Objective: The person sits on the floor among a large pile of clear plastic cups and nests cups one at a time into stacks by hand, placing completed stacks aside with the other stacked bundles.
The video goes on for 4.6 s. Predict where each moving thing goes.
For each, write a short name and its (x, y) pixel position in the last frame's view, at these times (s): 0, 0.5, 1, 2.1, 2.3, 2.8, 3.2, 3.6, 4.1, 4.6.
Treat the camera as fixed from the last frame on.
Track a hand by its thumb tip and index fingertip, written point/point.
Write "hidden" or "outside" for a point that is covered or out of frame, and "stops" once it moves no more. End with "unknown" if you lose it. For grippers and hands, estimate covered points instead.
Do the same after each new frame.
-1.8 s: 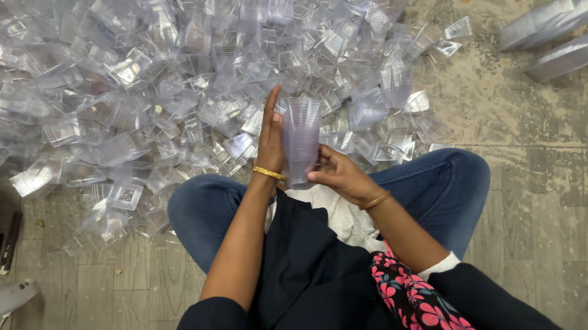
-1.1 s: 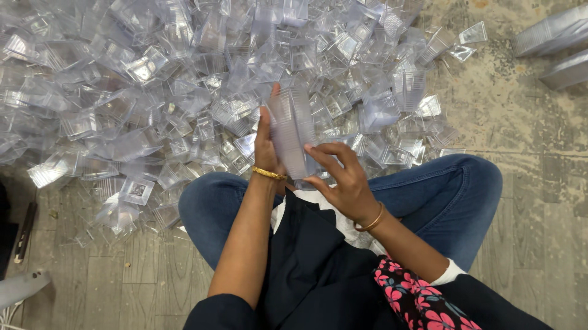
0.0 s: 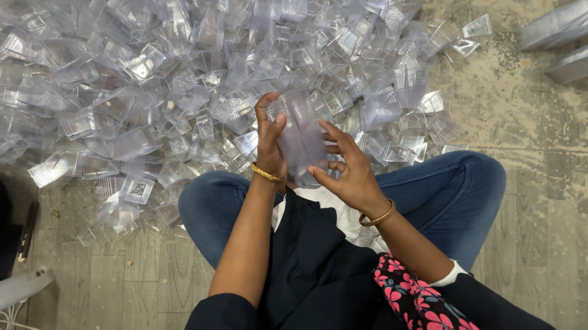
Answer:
stack of clear plastic cups: (300, 138) (303, 138) (298, 137) (365, 119) (326, 141) (317, 144) (315, 147) (316, 151) (316, 150) (372, 120)
left hand: (283, 117)/(275, 94) (281, 123)/(282, 98) (268, 123)/(275, 97) (327, 148)/(335, 126) (313, 126)/(319, 98) (301, 121)/(302, 100) (300, 121)/(305, 105) (302, 127)/(305, 114) (296, 125)/(298, 113) (321, 137)/(330, 123)
right hand: (310, 171)/(321, 121) (306, 173)/(318, 115) (314, 185)/(318, 128) (359, 140)/(398, 94) (334, 154)/(363, 106) (316, 172)/(341, 120) (317, 178)/(333, 128) (317, 182)/(335, 121) (320, 185)/(330, 131) (366, 149)/(412, 91)

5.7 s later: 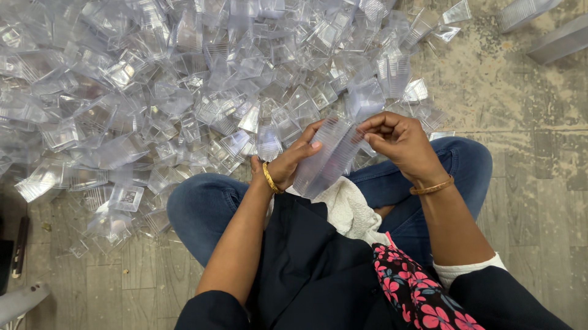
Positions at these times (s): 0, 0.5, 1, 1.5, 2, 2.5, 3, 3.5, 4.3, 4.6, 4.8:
stack of clear plastic cups: (326, 158) (326, 160) (318, 149) (301, 140) (302, 150) (323, 155) (315, 156) (482, 97) (548, 26) stops
left hand: (319, 145)/(332, 121) (321, 150)/(333, 120) (309, 135)/(319, 108) (286, 133)/(283, 95) (288, 130)/(285, 108) (313, 145)/(312, 118) (295, 134)/(301, 110) (238, 112)/(248, 102) (259, 122)/(269, 115) (233, 118)/(239, 110) (249, 114)/(253, 105)
right hand: (367, 137)/(361, 128) (366, 142)/(366, 134) (393, 129)/(404, 125) (572, 156)/outside (466, 97)/(469, 93) (362, 105)/(366, 80) (338, 149)/(325, 122) (471, 103)/(487, 102) (380, 76)/(392, 52) (371, 107)/(373, 80) (366, 122)/(368, 95)

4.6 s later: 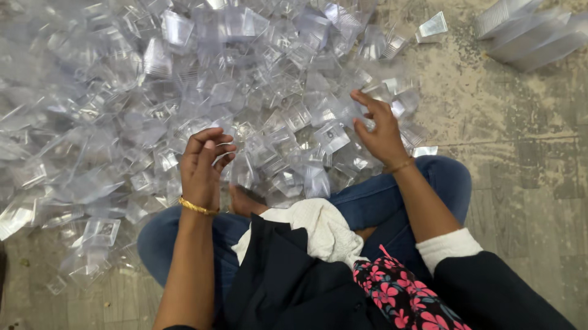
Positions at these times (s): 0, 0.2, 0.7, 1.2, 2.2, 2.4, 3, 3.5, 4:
stack of clear plastic cups: hidden hidden (284, 137) (310, 156) (285, 153) (301, 157) (290, 164) (259, 145) (273, 162)
clear plastic cup: hidden hidden hidden hidden hidden hidden hidden (342, 104) (337, 122)
left hand: (211, 142)/(218, 132) (228, 135)/(232, 126) (265, 136)/(271, 127) (311, 162)/(309, 133) (284, 142)/(281, 138) (303, 155)/(299, 128) (287, 139)/(281, 112) (243, 119)/(250, 113) (267, 139)/(272, 134)
right hand: (354, 121)/(353, 94) (349, 138)/(348, 111) (359, 130)/(359, 119) (349, 136)/(347, 128) (323, 144)/(323, 138) (321, 145)/(313, 139) (292, 134)/(286, 121) (351, 106)/(364, 83) (329, 138)/(349, 97)

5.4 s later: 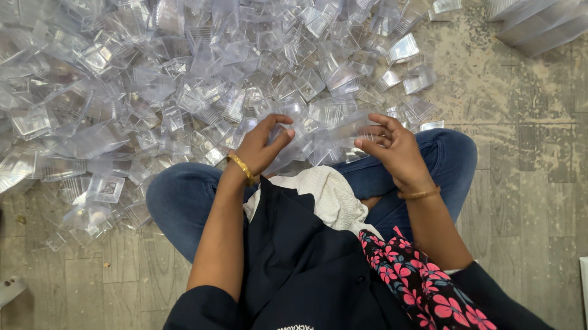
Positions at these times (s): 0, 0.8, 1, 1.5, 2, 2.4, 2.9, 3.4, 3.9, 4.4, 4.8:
stack of clear plastic cups: (292, 147) (284, 156) (298, 157) (275, 139) (298, 152) (284, 133) (277, 131) (379, 107) (498, 55) (497, 30) (497, 30)
clear plastic cup: hidden (343, 72) (311, 136) hidden hidden hidden hidden hidden hidden hidden hidden
left hand: (291, 133)/(288, 122) (278, 127)/(289, 125) (299, 130)/(306, 117) (258, 108)/(271, 102) (291, 125)/(299, 102) (256, 106)/(263, 82) (242, 106)/(264, 86) (257, 116)/(268, 101) (245, 119)/(259, 112) (219, 110)/(231, 102) (177, 99)/(178, 89)
right hand: (361, 143)/(367, 117) (352, 81)/(355, 59) (335, 142)/(319, 127) (317, 118)/(310, 110) (312, 109)/(306, 105) (298, 176)/(291, 143) (293, 171)/(300, 127) (411, 107)/(400, 94) (528, 36)/(509, 40) (374, 98)/(384, 81) (255, 103)/(259, 85)

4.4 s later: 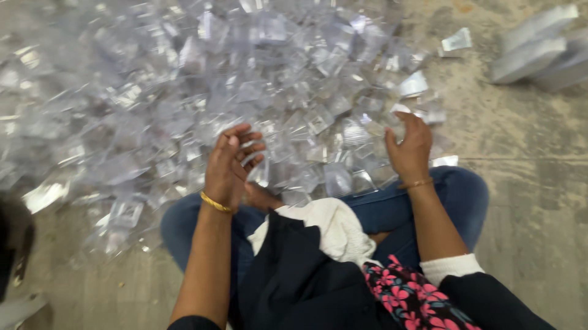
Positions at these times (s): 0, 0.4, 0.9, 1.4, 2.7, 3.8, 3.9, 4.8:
stack of clear plastic cups: hidden hidden hidden hidden (226, 127) (268, 132) (264, 140) (230, 131)
left hand: (233, 141)/(245, 132) (196, 128)/(198, 118) (201, 128)/(201, 118) (207, 128)/(206, 119) (208, 129)/(207, 118) (259, 116)/(258, 115) (257, 121)/(261, 117) (215, 118)/(216, 116)
right hand: (386, 128)/(395, 112) (268, 132)/(272, 116) (295, 95)/(291, 91) (309, 98)/(309, 93) (252, 113)/(246, 107) (293, 115)/(288, 113) (284, 134)/(279, 131) (223, 82)/(216, 76)

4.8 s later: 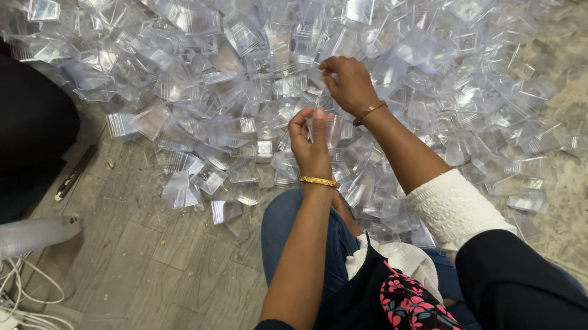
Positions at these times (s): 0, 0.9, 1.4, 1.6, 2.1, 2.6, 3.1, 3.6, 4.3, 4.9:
stack of clear plastic cups: (323, 131) (308, 130) (345, 120) (307, 120) (351, 122) (316, 123) (236, 162) (223, 205) (255, 194) (255, 197)
left hand: (319, 114)/(313, 110) (287, 117)/(289, 118) (338, 112)/(334, 88) (296, 117)/(290, 96) (338, 121)/(337, 94) (293, 114)/(296, 86) (216, 151)/(213, 122) (210, 200)/(208, 169) (240, 184)/(255, 159) (230, 174)/(247, 161)
right hand: (326, 77)/(322, 68) (330, 127)/(344, 123) (365, 106)/(359, 104) (331, 130)/(337, 117) (367, 90)/(365, 83) (369, 123)/(370, 122) (327, 150)/(327, 145) (309, 142)/(303, 136) (310, 120)/(301, 112) (361, 125)/(360, 120)

